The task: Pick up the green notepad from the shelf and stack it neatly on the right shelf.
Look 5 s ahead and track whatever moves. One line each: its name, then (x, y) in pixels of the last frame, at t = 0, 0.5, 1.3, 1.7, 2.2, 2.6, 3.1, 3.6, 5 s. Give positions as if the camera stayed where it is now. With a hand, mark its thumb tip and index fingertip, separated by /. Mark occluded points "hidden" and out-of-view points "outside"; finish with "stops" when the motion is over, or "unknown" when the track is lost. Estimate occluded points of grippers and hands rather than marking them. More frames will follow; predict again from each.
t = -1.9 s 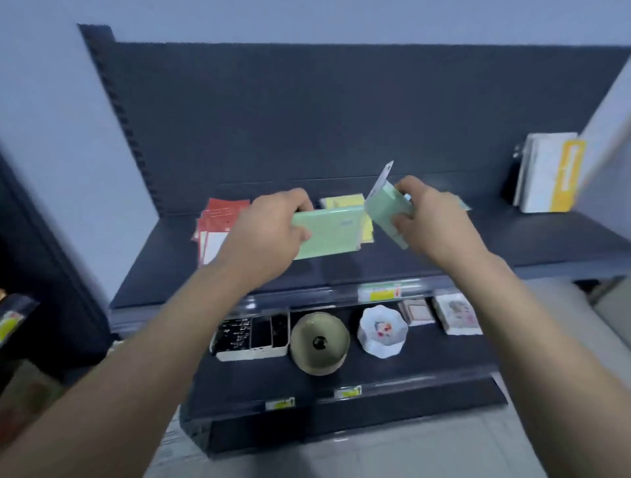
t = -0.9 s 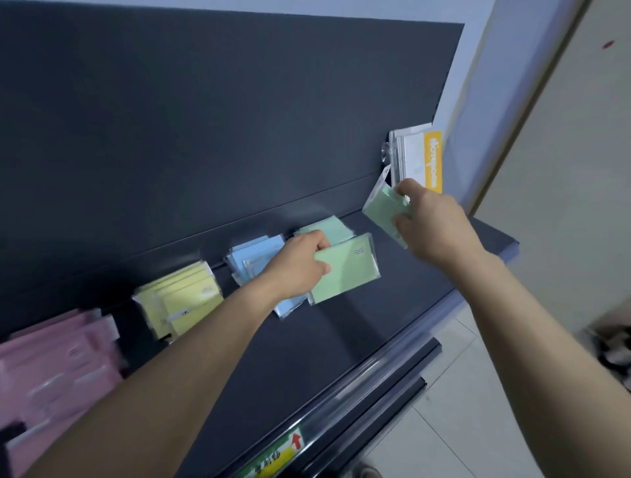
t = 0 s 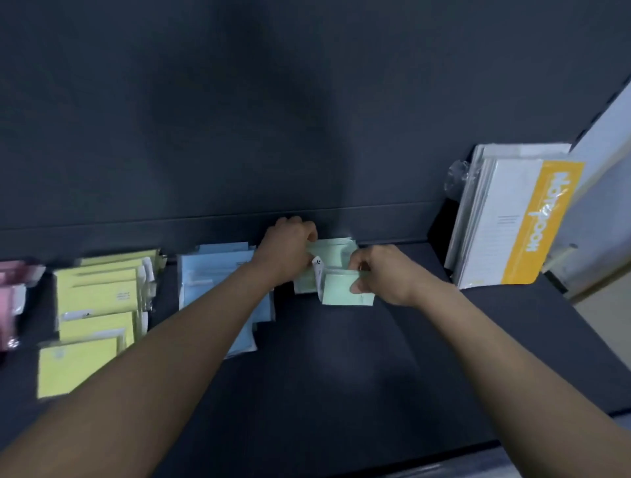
small green notepad: (346, 288) (356, 298) stops
left hand: (310, 253)/(312, 240) (267, 232)/(274, 218) unknown
right hand: (350, 290)/(353, 280) (324, 265)/(338, 237) unknown

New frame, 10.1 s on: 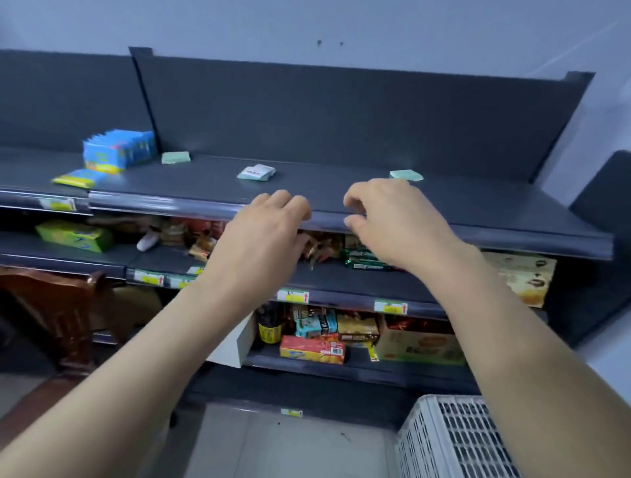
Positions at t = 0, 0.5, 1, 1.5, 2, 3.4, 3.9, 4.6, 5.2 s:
small green notepad: (406, 175) (406, 175) (406, 175) (399, 176) (352, 147) (214, 139) (330, 148) hidden hidden
square green notepad: (175, 158) (175, 158) (175, 158) (175, 158) (175, 158) (176, 149) (292, 138) outside hidden
left hand: (300, 234)/(302, 218) (344, 151)/(346, 142) (371, 144)/(375, 138) (372, 147)/(374, 142) (334, 153)/(334, 149) (175, 146)/(168, 137) (289, 137)/(288, 128) outside unknown
right hand: (351, 211)/(352, 207) (383, 145)/(380, 144) (416, 162)/(403, 158) (399, 176)/(396, 166) (352, 147)/(356, 138) (217, 132)/(212, 128) (336, 143)/(330, 136) unknown

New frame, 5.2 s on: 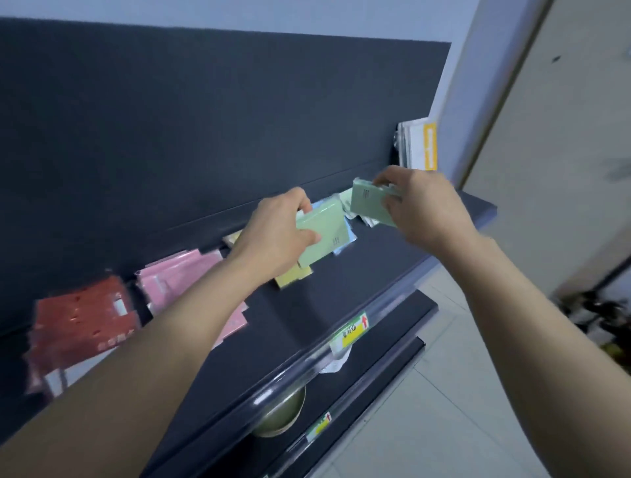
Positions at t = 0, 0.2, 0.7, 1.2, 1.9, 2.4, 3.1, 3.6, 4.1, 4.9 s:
small green notepad: (375, 202) (405, 194) (422, 181) (394, 208) (387, 214) stops
square green notepad: (322, 232) (358, 220) (393, 205) (381, 195) (375, 204) stops
left hand: (320, 230)/(309, 215) (357, 219)/(346, 201) (386, 209)/(380, 198) (372, 203)/(363, 194) (356, 185)/(353, 180) (97, 333)/(72, 303) unknown
right hand: (394, 193)/(376, 177) (430, 184)/(410, 172) (436, 171)/(422, 166) (400, 201)/(394, 198) (364, 184)/(358, 182) (134, 268)/(108, 260) unknown

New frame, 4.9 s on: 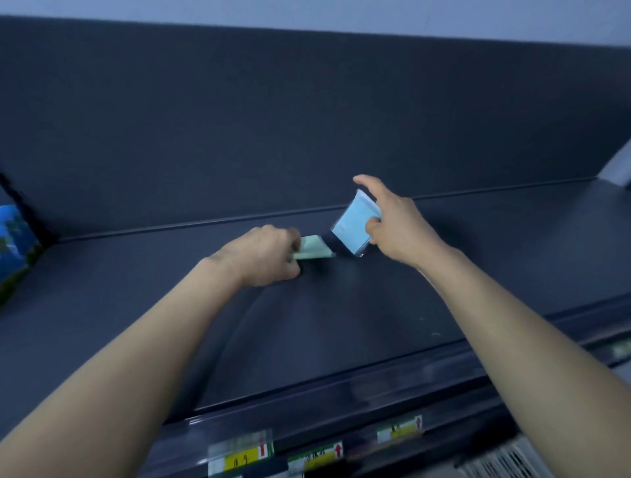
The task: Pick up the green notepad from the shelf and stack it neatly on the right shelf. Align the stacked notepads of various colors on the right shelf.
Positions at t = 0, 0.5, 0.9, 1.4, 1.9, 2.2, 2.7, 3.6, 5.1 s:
square green notepad: (312, 248) (536, 278) outside hidden hidden hidden hidden hidden hidden
small blue notepad: (356, 224) outside hidden hidden hidden hidden hidden hidden hidden
left hand: (295, 261)/(293, 249) (519, 277)/(524, 284) outside unknown
right hand: (376, 216)/(353, 175) outside unknown

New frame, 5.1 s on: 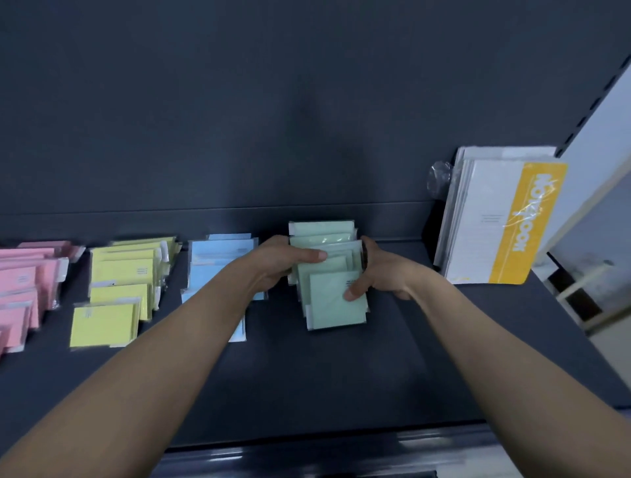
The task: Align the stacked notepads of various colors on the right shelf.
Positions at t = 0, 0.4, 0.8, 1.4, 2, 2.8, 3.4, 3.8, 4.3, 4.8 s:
long green notepad: (322, 239) (339, 238) (339, 250) (332, 242) (331, 241) (327, 239) (319, 238) (314, 237) stops
small green notepad: hidden hidden hidden hidden hidden (331, 257) (299, 234) (308, 258) (303, 291) (296, 295)
long green notepad: (321, 228) (343, 224) (339, 242) (332, 235) (330, 235) (325, 228) (318, 228) (314, 228) stops
long green notepad: (328, 247) (338, 249) (336, 259) (332, 253) (333, 250) hidden hidden hidden hidden hidden
small green notepad: (328, 266) (338, 265) (336, 274) (336, 281) (337, 289) (343, 315) stops
square green notepad: (329, 256) (335, 259) (335, 267) (335, 266) (335, 264) (326, 285) (324, 279) (325, 283) (324, 267) (333, 265)
square green notepad: (336, 300) (335, 294) (337, 299) (333, 299) (336, 341) stops
left hand: (328, 259)/(328, 249) (328, 287)/(316, 230) (322, 314)/(312, 240) (335, 264)/(298, 228) (322, 254)/(300, 238) (308, 265)/(315, 244) (278, 224)/(277, 224) (283, 247)/(285, 244) (287, 284)/(286, 279) (277, 293)/(289, 278)
right hand: (349, 303)/(352, 247) (349, 297)/(359, 245) (347, 311)/(356, 257) (325, 279)/(353, 232) (332, 272)/(342, 245) (337, 271)/(338, 241) (337, 253)/(337, 241) (341, 237)/(329, 247) (335, 243)/(328, 250) (334, 264)/(331, 252)

